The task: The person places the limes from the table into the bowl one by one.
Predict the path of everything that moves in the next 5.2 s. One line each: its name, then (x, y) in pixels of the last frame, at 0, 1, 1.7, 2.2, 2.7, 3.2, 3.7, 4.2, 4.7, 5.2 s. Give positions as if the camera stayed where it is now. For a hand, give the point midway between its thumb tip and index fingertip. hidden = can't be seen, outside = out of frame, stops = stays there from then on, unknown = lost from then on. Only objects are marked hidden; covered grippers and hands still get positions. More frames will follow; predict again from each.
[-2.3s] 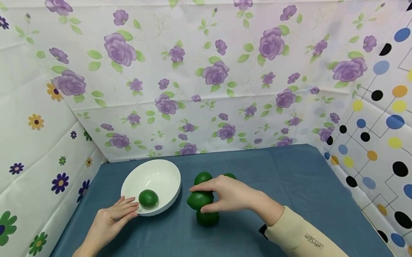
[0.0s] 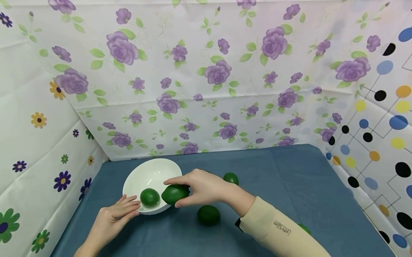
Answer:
dark green lime: (175, 194) (174, 189) (170, 181) (167, 182) (166, 183) (163, 184) (162, 185) stops
right hand: (168, 193) (168, 189) (165, 180) (162, 181) (160, 180) (158, 182) (157, 184) stops

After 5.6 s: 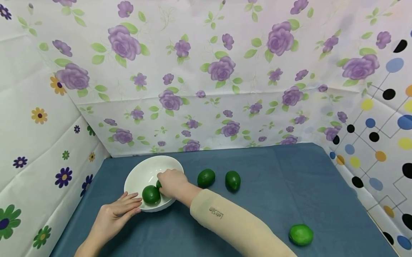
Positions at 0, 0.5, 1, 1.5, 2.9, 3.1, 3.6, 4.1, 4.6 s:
dark green lime: (160, 185) (156, 181) (150, 181) (150, 181) stops
right hand: (160, 184) (157, 179) (152, 180) (152, 179) (164, 170) (166, 169) (179, 168) (200, 171) (224, 175)

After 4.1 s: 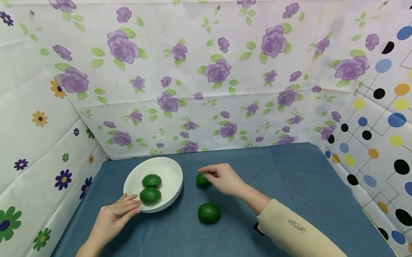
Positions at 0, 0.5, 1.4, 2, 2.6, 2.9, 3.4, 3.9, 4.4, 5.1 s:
right hand: (199, 172) (222, 175) (250, 183) (268, 201) (284, 219) (286, 223) (284, 225) (284, 230) (287, 231) (288, 231)

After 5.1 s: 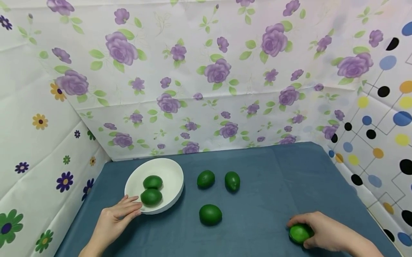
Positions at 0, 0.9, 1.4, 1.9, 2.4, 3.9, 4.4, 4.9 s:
bright green lime: (301, 233) (298, 230) (294, 225) (286, 221) (279, 217) (277, 218) (273, 218) (267, 216)
right hand: (290, 233) (287, 229) (282, 224) (274, 220) (267, 217) (265, 217) (262, 217) (255, 215)

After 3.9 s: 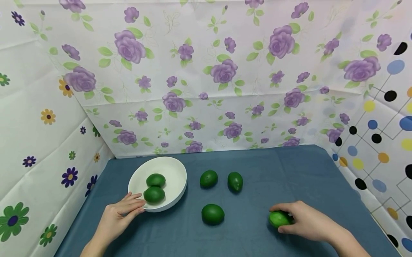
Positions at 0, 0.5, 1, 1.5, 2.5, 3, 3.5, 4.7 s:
bright green lime: (280, 219) (277, 219) (271, 217) (261, 212) (242, 205) (240, 205) (236, 203) (220, 197)
right hand: (269, 218) (265, 218) (258, 216) (249, 212) (231, 205) (229, 205) (226, 203) (210, 198)

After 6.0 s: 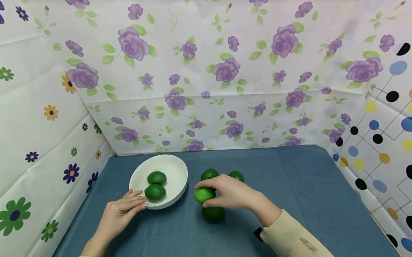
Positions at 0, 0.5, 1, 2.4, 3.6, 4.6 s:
bright green lime: (205, 195) (199, 195) (191, 193) (177, 183) (171, 183) (168, 189)
right hand: (196, 196) (190, 195) (183, 193) (170, 183) (169, 186) (170, 191)

